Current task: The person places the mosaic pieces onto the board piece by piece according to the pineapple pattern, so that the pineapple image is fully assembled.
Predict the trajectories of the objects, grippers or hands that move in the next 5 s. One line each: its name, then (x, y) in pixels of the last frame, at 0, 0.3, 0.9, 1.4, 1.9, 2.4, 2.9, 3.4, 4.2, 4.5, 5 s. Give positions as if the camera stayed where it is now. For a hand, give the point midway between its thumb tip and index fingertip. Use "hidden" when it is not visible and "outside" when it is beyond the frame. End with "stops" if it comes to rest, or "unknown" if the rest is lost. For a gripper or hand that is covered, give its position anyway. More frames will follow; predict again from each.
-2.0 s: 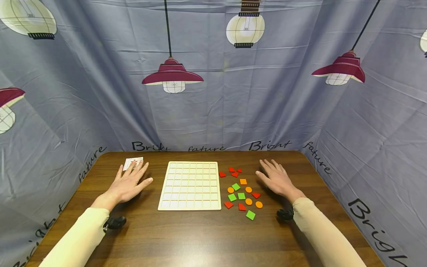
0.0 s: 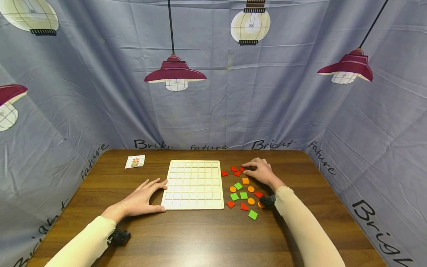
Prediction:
red triangle tile: (242, 170) (242, 170) (241, 169) (242, 166) (202, 168) (195, 170) stops
right hand: (247, 170) (247, 170) (247, 171) (246, 166) (208, 169) (200, 171) (199, 171) (199, 171) (211, 163) (229, 161) (251, 178)

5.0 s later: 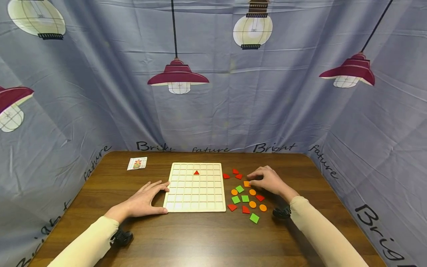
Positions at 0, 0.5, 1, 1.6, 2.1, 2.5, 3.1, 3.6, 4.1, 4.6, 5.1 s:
orange square tile: (247, 184) (247, 184) (247, 183) (247, 184) (247, 184) (238, 178) (207, 175) (197, 177) stops
right hand: (252, 180) (253, 184) (253, 184) (252, 185) (253, 186) (245, 179) (212, 176) (203, 178) (202, 178) (201, 179) (209, 177)

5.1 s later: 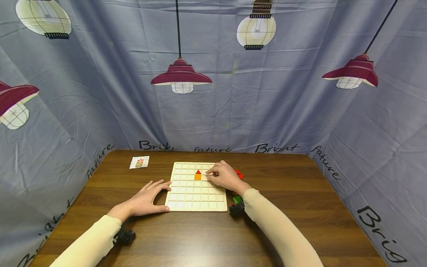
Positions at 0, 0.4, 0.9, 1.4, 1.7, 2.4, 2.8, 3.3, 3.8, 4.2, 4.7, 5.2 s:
red quarter-circle tile: (241, 177) (241, 176) (240, 176) (241, 178) (241, 179) (241, 177) (242, 177) (241, 176) (233, 172) (203, 174) (192, 176) (191, 176)
right hand: (211, 176) (237, 175) (246, 178) (246, 178) (247, 179) (245, 179) (246, 178) (248, 179) (239, 175) (209, 176) (198, 179) (196, 178)

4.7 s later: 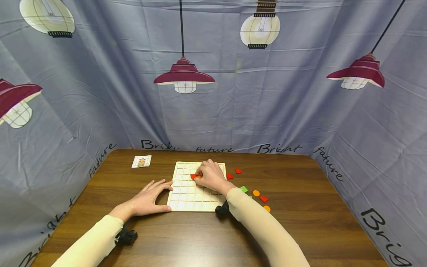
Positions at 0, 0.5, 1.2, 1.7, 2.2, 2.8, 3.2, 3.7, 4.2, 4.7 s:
red quarter-circle tile: (238, 171) (238, 171) (238, 171) (238, 171) (238, 173) (240, 173) (240, 173) (239, 173) (218, 176) (207, 177)
right hand: (200, 179) (198, 178) (211, 171) (240, 170) (241, 173) (245, 173) (245, 174) (244, 175) (222, 178) (211, 179)

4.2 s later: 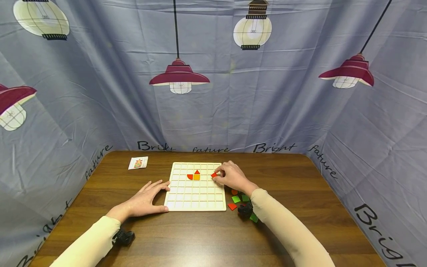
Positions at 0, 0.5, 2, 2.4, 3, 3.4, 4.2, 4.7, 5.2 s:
red quarter-circle tile: (214, 175) (204, 177) stops
orange circle tile: (253, 192) (253, 192) (253, 192) (253, 192) (252, 192) (252, 192) (252, 191) (249, 185) (211, 181)
right hand: (219, 178) (208, 179) (227, 167) (239, 170) (244, 185) (254, 191) (256, 193) (252, 188) (215, 184)

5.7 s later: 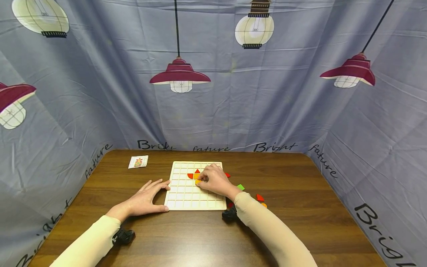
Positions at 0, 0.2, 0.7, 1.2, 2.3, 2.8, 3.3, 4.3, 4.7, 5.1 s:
right hand: (202, 184) (201, 184) (201, 183) (216, 177) (230, 177) (235, 177) (238, 178) (238, 178) (238, 176) (229, 175)

